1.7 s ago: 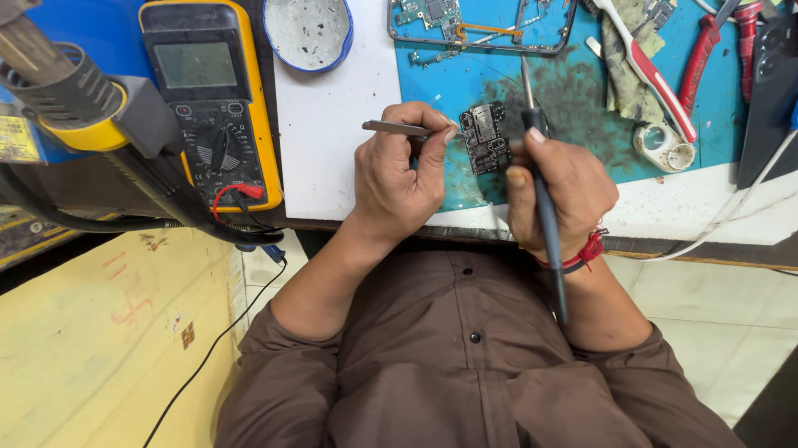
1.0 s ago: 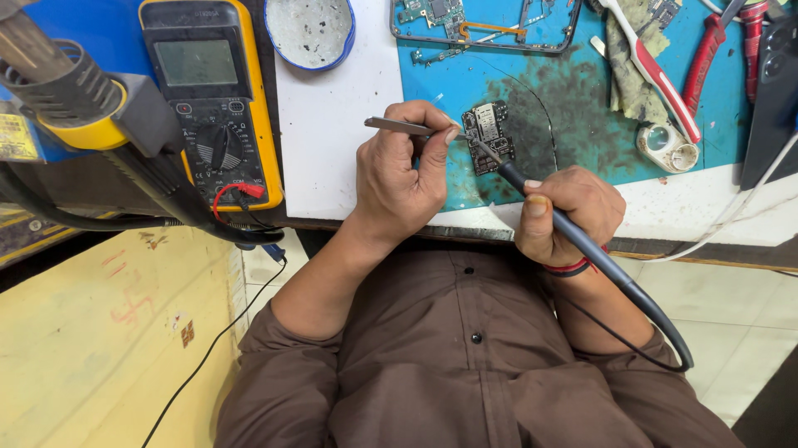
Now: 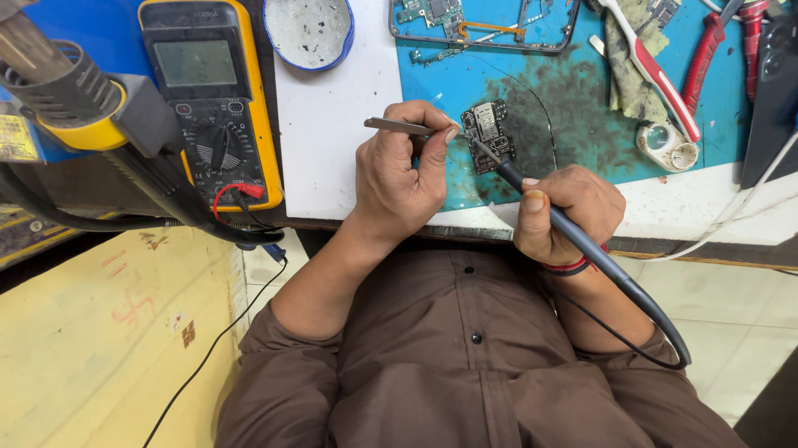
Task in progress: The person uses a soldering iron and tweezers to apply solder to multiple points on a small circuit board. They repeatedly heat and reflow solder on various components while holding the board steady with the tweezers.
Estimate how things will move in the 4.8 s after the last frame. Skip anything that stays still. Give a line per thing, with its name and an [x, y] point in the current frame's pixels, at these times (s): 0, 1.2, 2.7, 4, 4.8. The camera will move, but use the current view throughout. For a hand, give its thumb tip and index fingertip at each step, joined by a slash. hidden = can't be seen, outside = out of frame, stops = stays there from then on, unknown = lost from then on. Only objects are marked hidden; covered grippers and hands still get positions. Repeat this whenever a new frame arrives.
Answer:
grey-blue soldering iron: [569, 228] [567, 228] [568, 230] [566, 227] [488, 168]
metal tweezers: [411, 128] [408, 128] [408, 126] [406, 125] [326, 210]
left hand: [451, 125]/[438, 121] [448, 124]/[434, 119] [448, 123]/[434, 118] [445, 123]/[432, 118] [366, 206]/[346, 197]
right hand: [530, 184]/[542, 188] [528, 181]/[539, 187] [529, 180]/[539, 187] [528, 178]/[538, 184] [431, 131]/[442, 107]

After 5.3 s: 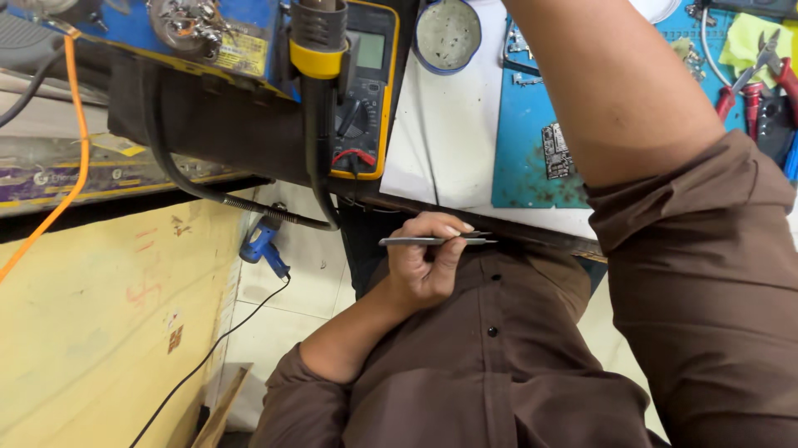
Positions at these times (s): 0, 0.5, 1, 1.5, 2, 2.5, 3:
metal tweezers: [436, 241] [477, 229] [536, 135] [542, 153] [541, 156] [535, 161] [531, 163]
left hand: [462, 238]/[449, 229] [502, 226]/[492, 216] [564, 137]/[555, 126] [569, 157]/[560, 147] [572, 161]/[561, 151] [565, 164]/[554, 155] [561, 168]/[552, 157]

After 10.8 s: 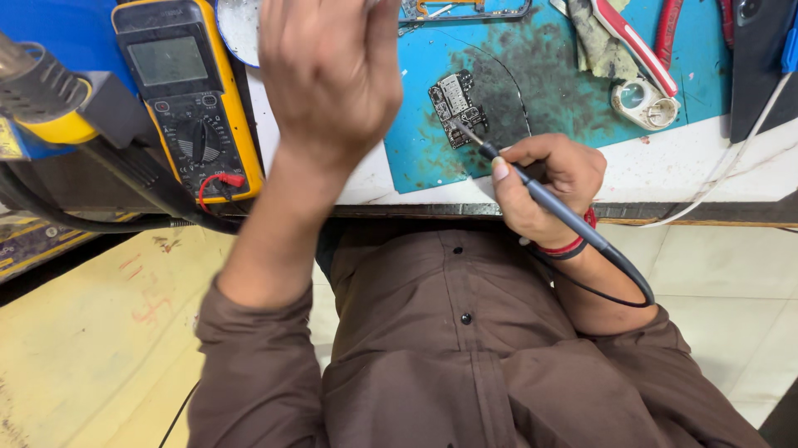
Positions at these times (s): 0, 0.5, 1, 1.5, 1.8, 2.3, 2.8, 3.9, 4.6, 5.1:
metal tweezers: hidden [354, 141] [388, 131] [393, 132] [392, 134] hidden hidden [397, 131] stops
left hand: [387, 24]/[388, 18] [397, 120]/[387, 91] [433, 124]/[425, 109] [437, 122]/[430, 113] [438, 119]/[430, 112] unknown
right hand: [503, 159]/[515, 158] [502, 155]/[513, 156] [502, 150]/[512, 151] [504, 151]/[515, 152] [503, 153]/[515, 155] [502, 154]/[511, 154] [512, 152]/[526, 144] [500, 153]/[512, 151] [494, 151]/[504, 149] [494, 151]/[503, 148]

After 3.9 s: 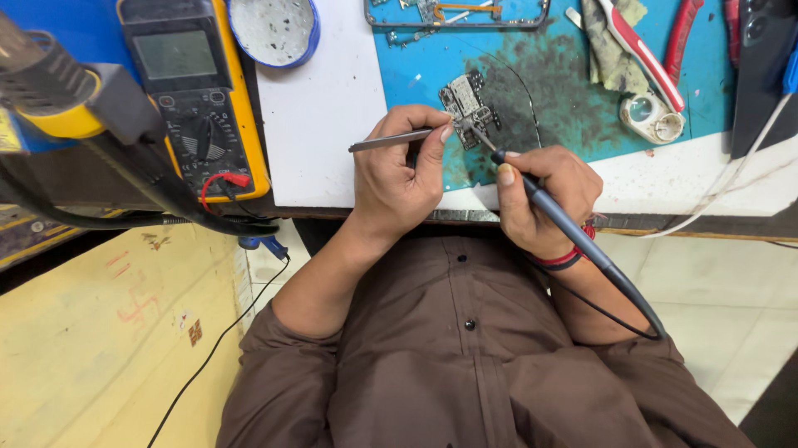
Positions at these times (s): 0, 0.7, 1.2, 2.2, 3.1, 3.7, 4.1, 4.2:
grey-blue soldering iron: [557, 218] [552, 217] [553, 215] [545, 216] [550, 210] [547, 211] [512, 187] [531, 194]
small black circuit board: [469, 108] [469, 108] [469, 108] [469, 108] [469, 108] [469, 108] [480, 111] [485, 114]
right hand: [507, 164]/[519, 162] [501, 162]/[511, 160] [501, 162]/[511, 159] [495, 160]/[507, 155] [500, 156]/[512, 152] [505, 147]/[518, 126] [475, 157]/[505, 115] [496, 160]/[538, 121]

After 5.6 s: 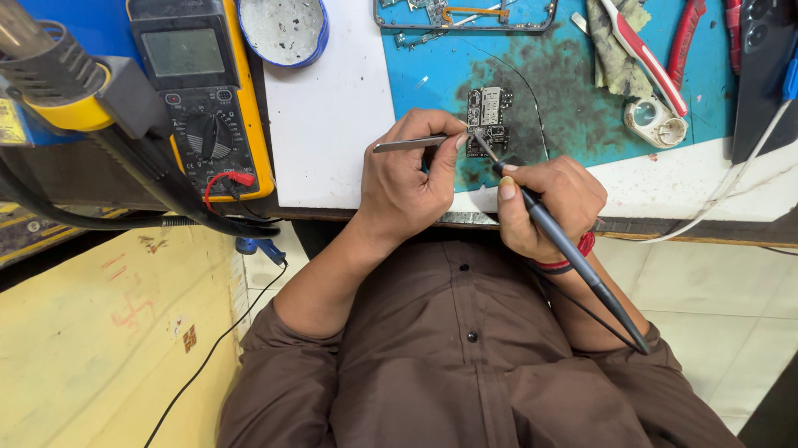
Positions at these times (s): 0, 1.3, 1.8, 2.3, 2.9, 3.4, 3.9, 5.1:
grey-blue soldering iron: [554, 230] [559, 234] [560, 237] [555, 233] [558, 232] [578, 224] [573, 221] [572, 221]
right hand: [506, 175]/[515, 172] [512, 177]/[522, 179] [513, 178]/[523, 177] [513, 178]/[521, 177] [515, 177]/[524, 175] [526, 172]/[538, 168] [523, 171]/[536, 169] [521, 170]/[532, 168]

